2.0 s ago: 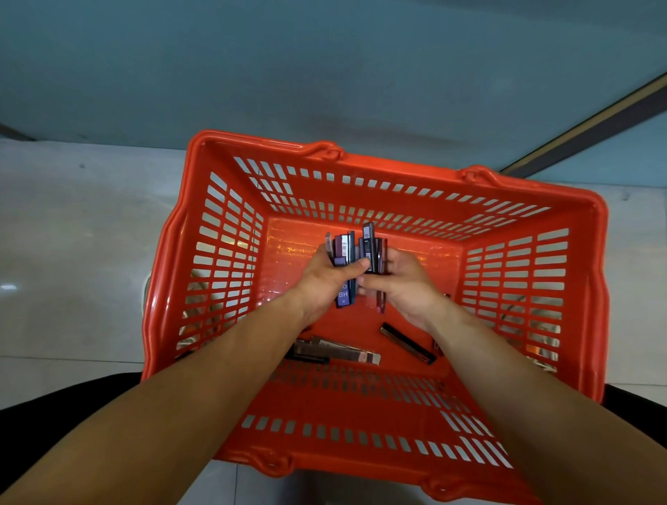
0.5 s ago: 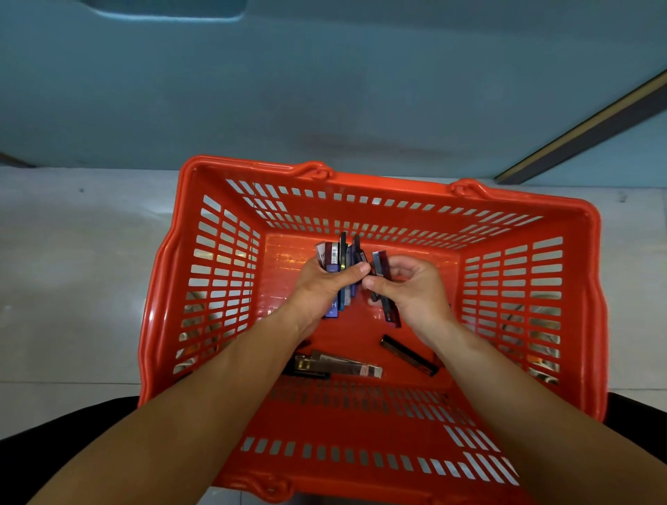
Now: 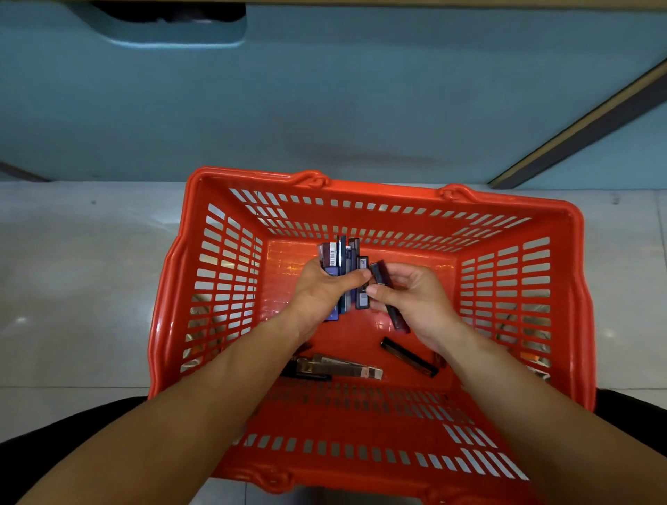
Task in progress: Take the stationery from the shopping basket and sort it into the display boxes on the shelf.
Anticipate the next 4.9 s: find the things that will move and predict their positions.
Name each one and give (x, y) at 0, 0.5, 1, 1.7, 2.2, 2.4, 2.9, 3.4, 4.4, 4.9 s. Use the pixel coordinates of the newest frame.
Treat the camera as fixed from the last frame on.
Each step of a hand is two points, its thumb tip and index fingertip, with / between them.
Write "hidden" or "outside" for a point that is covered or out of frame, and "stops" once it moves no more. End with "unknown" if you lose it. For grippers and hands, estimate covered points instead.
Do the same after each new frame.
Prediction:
bunch of pencil lead cases: (341, 275) (355, 263) hidden outside outside outside outside outside hidden hidden
dark red lead case: (390, 297) (447, 287) outside outside outside outside outside outside outside outside
black HB lead case: (363, 283) (383, 288) hidden outside outside outside outside outside hidden hidden
dark red lead case: (329, 256) (336, 227) hidden hidden outside hidden hidden hidden hidden hidden
left hand: (369, 276)/(363, 269) (396, 276)/(383, 255) unknown
right hand: (367, 289)/(364, 273) (428, 307)/(410, 271) unknown

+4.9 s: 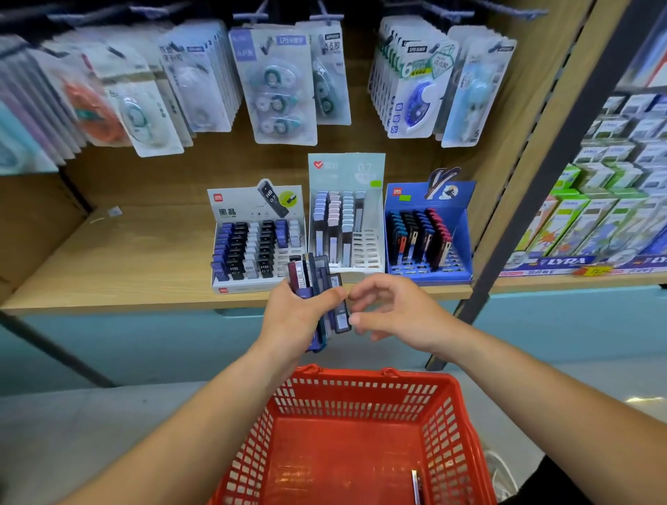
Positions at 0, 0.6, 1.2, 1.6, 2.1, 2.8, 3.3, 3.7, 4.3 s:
bunch of pencil lead cases: (316, 297) (283, 281) (277, 299) (247, 289) (225, 283) (233, 285) (249, 284) (239, 278) (238, 277)
black HB lead case: (340, 306) (333, 284) (321, 286) (314, 246) (301, 256) (295, 258) stops
black HB lead case: hidden hidden hidden hidden hidden (250, 271) (275, 270) (278, 266) (280, 254)
dark red lead case: (296, 276) (266, 264) (266, 283) (235, 273) (214, 267) (221, 270) (241, 268) (228, 264) (229, 262)
left hand: (345, 288)/(333, 281) (310, 270)/(303, 272) (301, 298)/(295, 305) (271, 291)/(264, 297) (252, 283)/(247, 286) (258, 284)/(254, 281) (278, 283)/(274, 275) (267, 271)/(263, 269) (261, 274)/(253, 273)
right hand: (348, 317)/(350, 299) (349, 281)/(338, 280) (338, 283)/(328, 270) (330, 242)/(327, 232) (308, 245)/(301, 242) (299, 247)/(289, 249) (277, 259)/(267, 256) (291, 258)/(288, 258) (301, 247)/(300, 238)

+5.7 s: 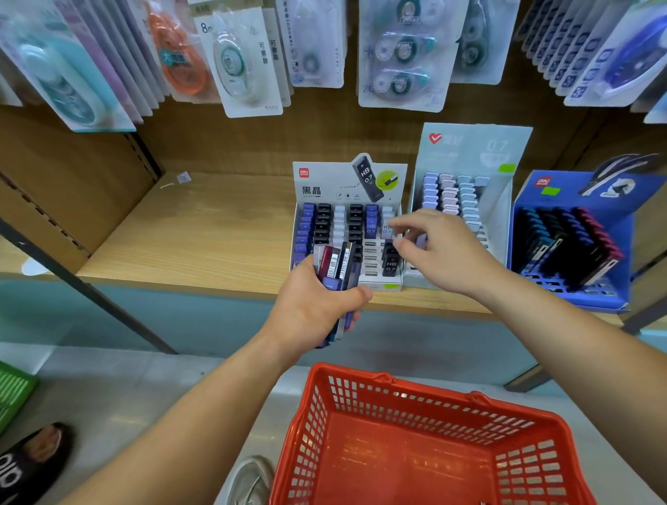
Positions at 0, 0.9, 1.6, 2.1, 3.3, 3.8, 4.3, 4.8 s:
bunch of pencil lead cases: (337, 281) (360, 283) (357, 281) (345, 277) (315, 279) (328, 279) (382, 301) (352, 273)
purple HB lead case: (352, 279) (410, 283) (410, 287) (404, 281) (376, 227) stops
dark teal lead case: hidden hidden hidden hidden (328, 266) (341, 269) (420, 289) (424, 283)
dark red lead case: (329, 262) (357, 263) (351, 260) (339, 256) (310, 262) (324, 267) (387, 292) (348, 253)
left hand: (369, 289)/(354, 277) (399, 291)/(385, 282) (399, 282)/(384, 277) (388, 281)/(373, 271) (351, 287)/(334, 267) (360, 291)/(339, 268) (429, 327)/(400, 301) (390, 269)/(373, 268)
right hand: (398, 237)/(387, 225) (434, 300)/(417, 276) (404, 302)/(422, 289) (406, 296)/(399, 277) (379, 226)/(376, 221) (365, 220)/(356, 225) (443, 258)/(442, 254) (445, 291)/(442, 274)

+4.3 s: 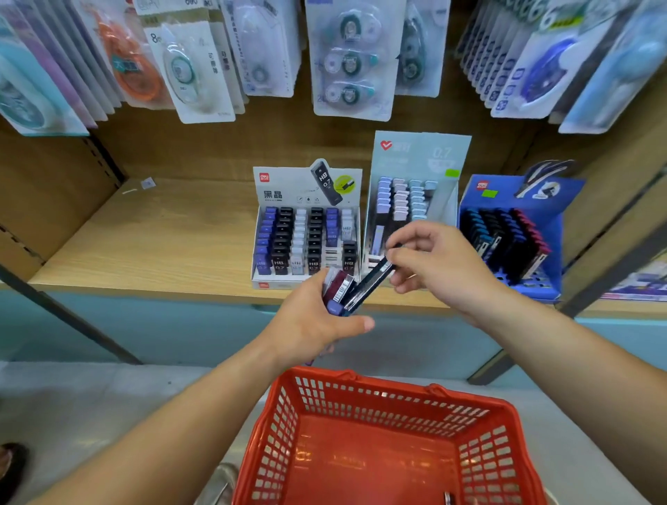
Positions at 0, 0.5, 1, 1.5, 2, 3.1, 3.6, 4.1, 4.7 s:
bunch of pencil lead cases: (333, 297) (306, 270) (341, 273) (395, 292) (493, 318) (436, 276) (433, 270) (434, 267) (441, 263)
dark teal lead case: (369, 284) (373, 279) (400, 315) (489, 310) (555, 297) (511, 257) (502, 254) (490, 258) hidden
dark red lead case: (338, 287) (301, 252) (340, 256) (396, 278) (494, 304) (438, 271) (435, 266) (434, 262) (442, 258)
left hand: (376, 319)/(351, 296) (341, 267)/(325, 266) (378, 274)/(355, 274) (433, 300)/(405, 297) (534, 332)/(507, 331) (451, 295)/(445, 279) (450, 285)/(438, 271) (448, 286)/(441, 269) (463, 283)/(445, 271)
right hand: (389, 255)/(387, 251) (392, 286)/(389, 270) (385, 311)/(385, 302) (477, 302)/(475, 261) (545, 284)/(527, 260) (513, 247)/(516, 240) (502, 240)/(498, 228) (488, 242)/(478, 230) (486, 242)/(482, 231)

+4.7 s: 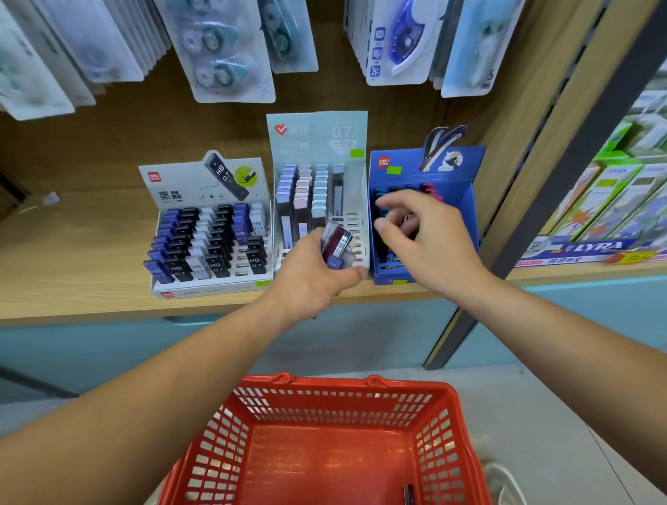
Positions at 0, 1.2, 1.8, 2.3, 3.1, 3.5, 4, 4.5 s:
bunch of pencil lead cases: (337, 248) (258, 278) (285, 262) (311, 257) (362, 233) (379, 199) (379, 203) (385, 200)
dark red lead case: (337, 243) (329, 251) (361, 295) (386, 295) (486, 239) (471, 186) (453, 194) (465, 222)
left hand: (364, 267)/(340, 256) (312, 266)/(286, 274) (329, 260)/(306, 259) (362, 258)/(329, 261) (391, 249)/(369, 239) (404, 216)/(385, 195) (400, 224)/(388, 197) (403, 219)/(396, 191)
right hand: (381, 220)/(377, 209) (376, 256)/(372, 249) (354, 313)/(352, 295) (395, 295)/(369, 287) (489, 215)/(493, 207) (485, 175)/(483, 170) (459, 192)/(451, 188) (489, 221)/(481, 213)

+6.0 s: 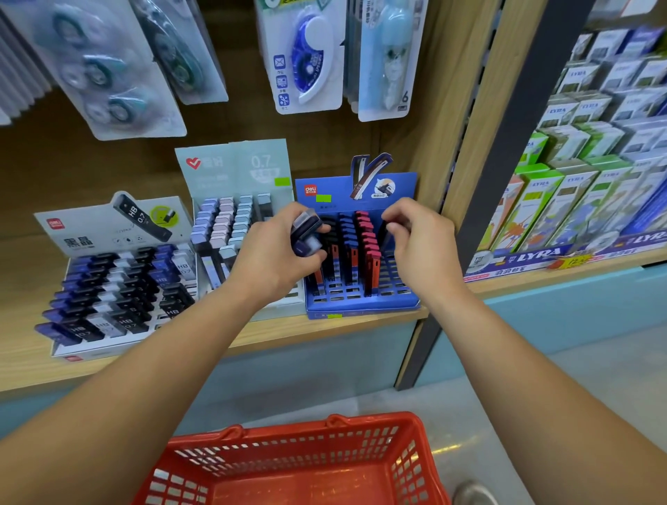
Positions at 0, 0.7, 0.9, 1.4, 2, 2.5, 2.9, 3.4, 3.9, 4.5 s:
bunch of pencil lead cases: (306, 234) (307, 234) (308, 233) (307, 233) (305, 233) (306, 232) (290, 223) (179, 417) (110, 412) (84, 375)
white HB lead case: hidden hidden hidden hidden hidden hidden hidden (208, 421) (205, 408) (171, 398)
left hand: (325, 252)/(318, 226) (326, 254)/(317, 226) (327, 254)/(318, 225) (325, 255)/(316, 227) (324, 253)/(314, 224) (325, 252)/(314, 225) (327, 243)/(305, 222) (262, 481)/(207, 384) (170, 434)/(167, 387) (139, 383)/(110, 382)
right hand: (397, 222)/(384, 219) (388, 206)/(375, 207) (386, 207)/(375, 205) (390, 212)/(378, 212) (386, 210)/(374, 208) (391, 220)/(372, 205) (374, 219)/(361, 201) (187, 441)/(204, 431) (233, 366)/(228, 372) (180, 400)/(194, 383)

